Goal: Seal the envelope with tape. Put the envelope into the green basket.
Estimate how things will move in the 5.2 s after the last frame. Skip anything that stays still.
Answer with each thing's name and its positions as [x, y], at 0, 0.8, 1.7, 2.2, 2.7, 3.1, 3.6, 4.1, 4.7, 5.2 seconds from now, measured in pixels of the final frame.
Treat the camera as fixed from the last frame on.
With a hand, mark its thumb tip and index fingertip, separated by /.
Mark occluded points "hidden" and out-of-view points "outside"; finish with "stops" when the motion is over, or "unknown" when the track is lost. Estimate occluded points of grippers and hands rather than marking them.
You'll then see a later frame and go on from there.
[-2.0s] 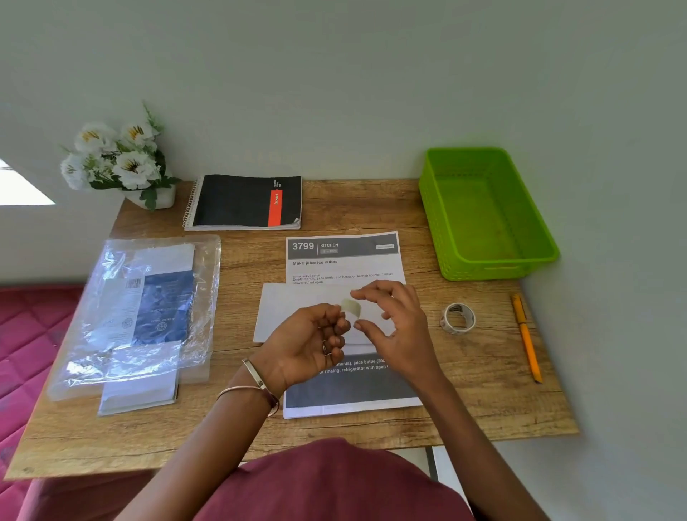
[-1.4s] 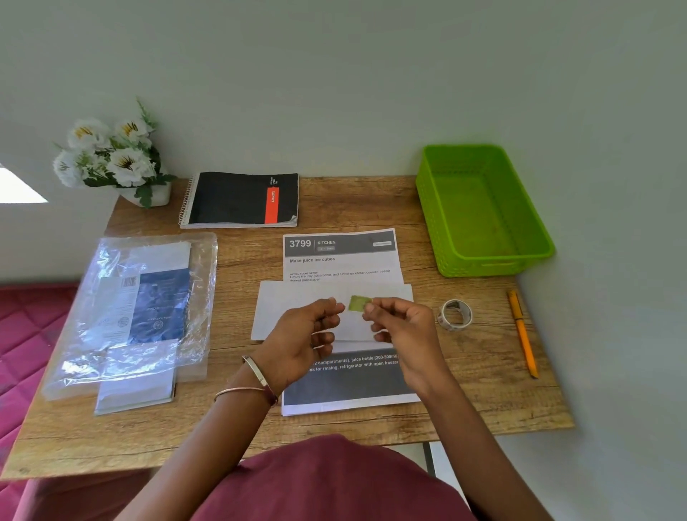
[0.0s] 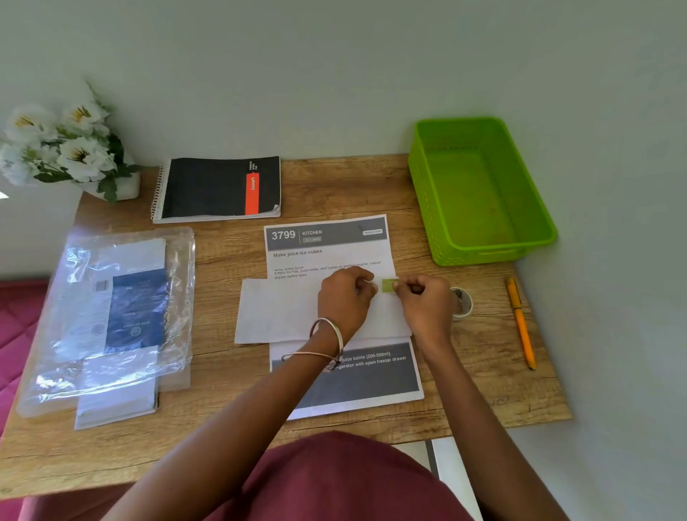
small green tape piece: [390, 286] [392, 284] [394, 283] [390, 285] [390, 285] [393, 284] [392, 285] [408, 271] [560, 246] [535, 229]
long white envelope: [317, 309] [317, 309] [317, 309] [317, 309] [317, 309] [317, 309] [323, 308] [328, 285] [481, 212] [490, 205]
left hand: [372, 283]/[371, 277] [383, 275]/[371, 274] [381, 278]/[376, 274] [374, 276]/[368, 273] [373, 275]/[368, 272] [372, 276]/[366, 270] [250, 312]/[226, 303] [237, 279]/[242, 275] [378, 210]/[371, 197] [422, 239]/[423, 229]
right hand: [396, 281]/[397, 280] [395, 278]/[415, 262] [388, 282]/[415, 263] [387, 273]/[425, 264] [398, 280]/[422, 265] [384, 281]/[418, 269] [391, 308]/[411, 296] [400, 291]/[402, 295] [558, 254]/[559, 252] [526, 231]/[535, 239]

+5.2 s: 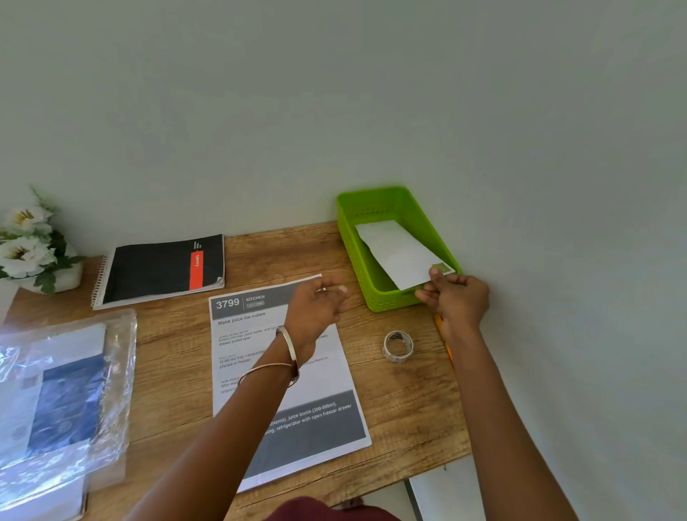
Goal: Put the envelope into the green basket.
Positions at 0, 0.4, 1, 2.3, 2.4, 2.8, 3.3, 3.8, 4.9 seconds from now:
printed sheet numbered 3799: [301, 374] [301, 374] [269, 371] [250, 389] [253, 392] [249, 391] [256, 397] [256, 405] [242, 375]
left hand: [344, 288]/[346, 280] [312, 307]/[317, 302] [226, 381]/[206, 371] [208, 366]/[200, 345] [209, 370]/[197, 343] [185, 366]/[194, 349] [208, 361]/[208, 351] [218, 382]/[205, 353] [197, 360]/[198, 352]
right hand: [431, 271]/[440, 276] [440, 275]/[431, 293] [317, 366]/[339, 349] [321, 355]/[324, 344] [320, 340]/[328, 327] [310, 319]/[306, 305] [325, 316]/[314, 310] [293, 357]/[290, 329] [315, 410]/[295, 368]

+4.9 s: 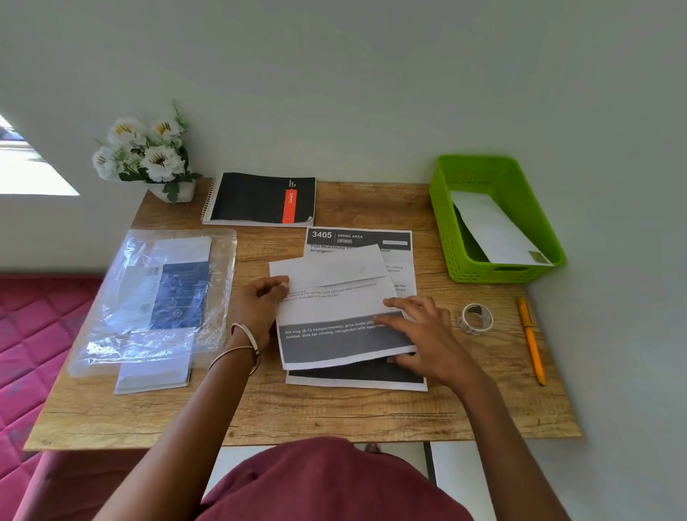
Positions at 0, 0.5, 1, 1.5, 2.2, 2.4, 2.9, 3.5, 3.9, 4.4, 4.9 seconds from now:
printed sheet numbered 3799: [337, 304] [338, 294] [333, 296] [332, 293] [337, 284] [334, 288] [325, 292] [339, 292] [336, 290] [335, 288] [342, 283]
left hand: [287, 286]/[288, 279] [263, 271]/[289, 282] [305, 323]/[287, 278] [291, 302]/[286, 277] [283, 297]/[282, 293] [287, 300]/[267, 275] [299, 306]/[312, 273] [311, 303]/[307, 272] [291, 312]/[299, 272] [294, 312]/[301, 278] [288, 281]/[288, 280]
right hand: [387, 356]/[374, 314] [375, 293]/[382, 266] [344, 320]/[360, 273] [365, 328]/[363, 289] [382, 274]/[391, 255] [367, 284]/[375, 257] [333, 302]/[332, 271] [370, 291]/[374, 265] [367, 300]/[378, 264] [375, 302]/[378, 283] [396, 260]/[404, 255]

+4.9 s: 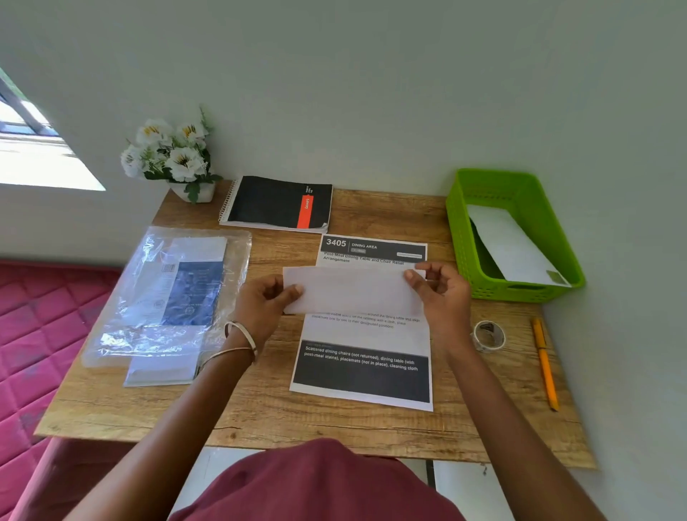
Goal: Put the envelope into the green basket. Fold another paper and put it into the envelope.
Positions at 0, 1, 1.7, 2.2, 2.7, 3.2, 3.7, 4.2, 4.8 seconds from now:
printed sheet numbered 3799: [353, 291] [357, 314] stops
long white envelope: [184, 305] [184, 305] [184, 305] [184, 305] [184, 305] [165, 322] [139, 346] [168, 297] [294, 309]
left hand: [300, 286]/[300, 285] [314, 325]/[311, 298] [189, 358]/[197, 353] [133, 381]/[148, 372] [136, 377]/[145, 369] [129, 393]/[133, 343] [156, 374]/[148, 342] [129, 346]/[145, 331] [298, 363]/[284, 275]
right hand: [408, 271]/[417, 267] [397, 322]/[397, 307] [289, 338]/[287, 330] [185, 381]/[184, 372] [181, 364]/[188, 366] [163, 360]/[170, 350] [115, 363]/[116, 352] [176, 222]/[177, 217] [337, 268]/[334, 264]

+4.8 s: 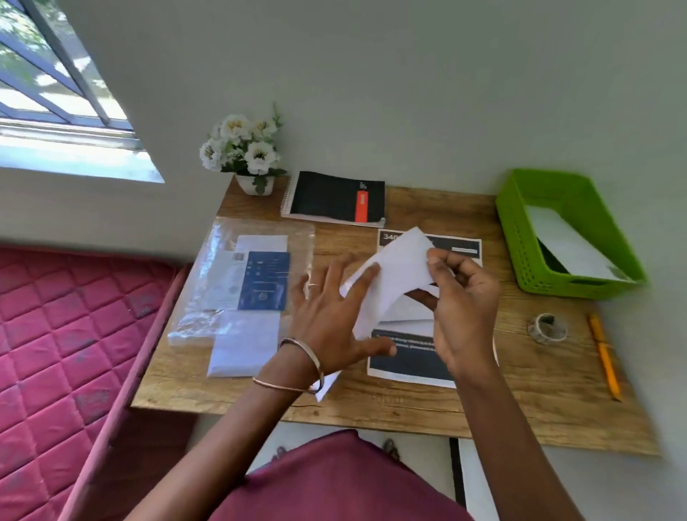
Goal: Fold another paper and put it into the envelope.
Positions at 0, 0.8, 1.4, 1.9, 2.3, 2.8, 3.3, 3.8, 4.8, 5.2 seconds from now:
printed sheet numbered 3799: [413, 309] [413, 309] [413, 309] [413, 309] [413, 309] [413, 309] [430, 302] [427, 301] [448, 279] [451, 285]
long white envelope: [376, 295] [363, 305] [363, 304] [361, 316] [362, 320] [361, 329] [334, 310] [334, 310] [311, 307] [318, 308]
left hand: [393, 343]/[376, 262] [373, 264]/[377, 275] [412, 329]/[393, 241] [423, 352]/[420, 265] [408, 354]/[406, 271] [412, 356]/[408, 286] [379, 317]/[370, 262] [379, 318]/[368, 260] [362, 312]/[346, 254] [370, 320]/[353, 257]
right hand: [433, 256]/[429, 252] [454, 278]/[450, 263] [436, 285]/[431, 274] [427, 308]/[420, 292] [430, 315]/[420, 294] [435, 306]/[425, 304] [455, 291]/[481, 288] [446, 298]/[470, 295] [497, 283]/[509, 275] [496, 278]/[503, 271]

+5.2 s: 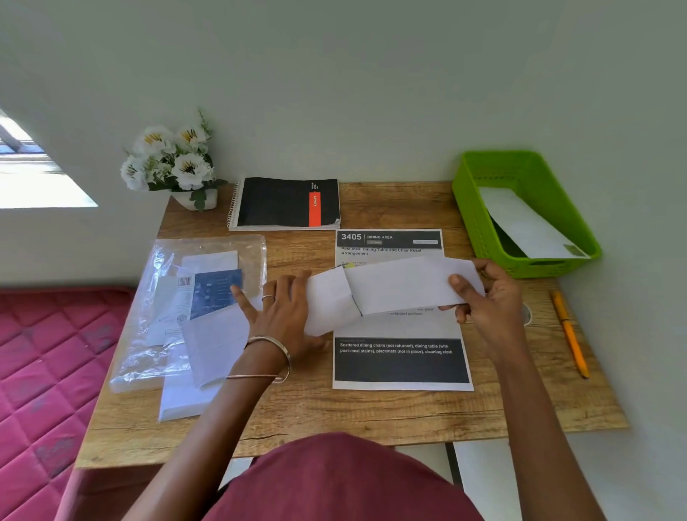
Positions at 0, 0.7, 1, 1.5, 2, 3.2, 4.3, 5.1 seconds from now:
printed sheet numbered 3799: [411, 284] [382, 303] hidden hidden hidden hidden hidden hidden
long white envelope: [277, 325] [302, 332] [305, 331] [307, 330] [311, 331] [310, 247] [370, 308] [367, 310]
left hand: [331, 332]/[306, 268] [354, 343]/[332, 275] [358, 342]/[338, 275] [365, 351]/[333, 268] [365, 349]/[335, 266] [277, 230]/[276, 218] [302, 315]/[283, 289] [351, 332]/[352, 310]
right hand: [453, 273]/[460, 265] [378, 292]/[378, 288] [363, 310]/[360, 303] [373, 307]/[395, 274] [384, 298]/[382, 289] [378, 294]/[380, 279] [432, 302]/[447, 274] [411, 311]/[405, 303]

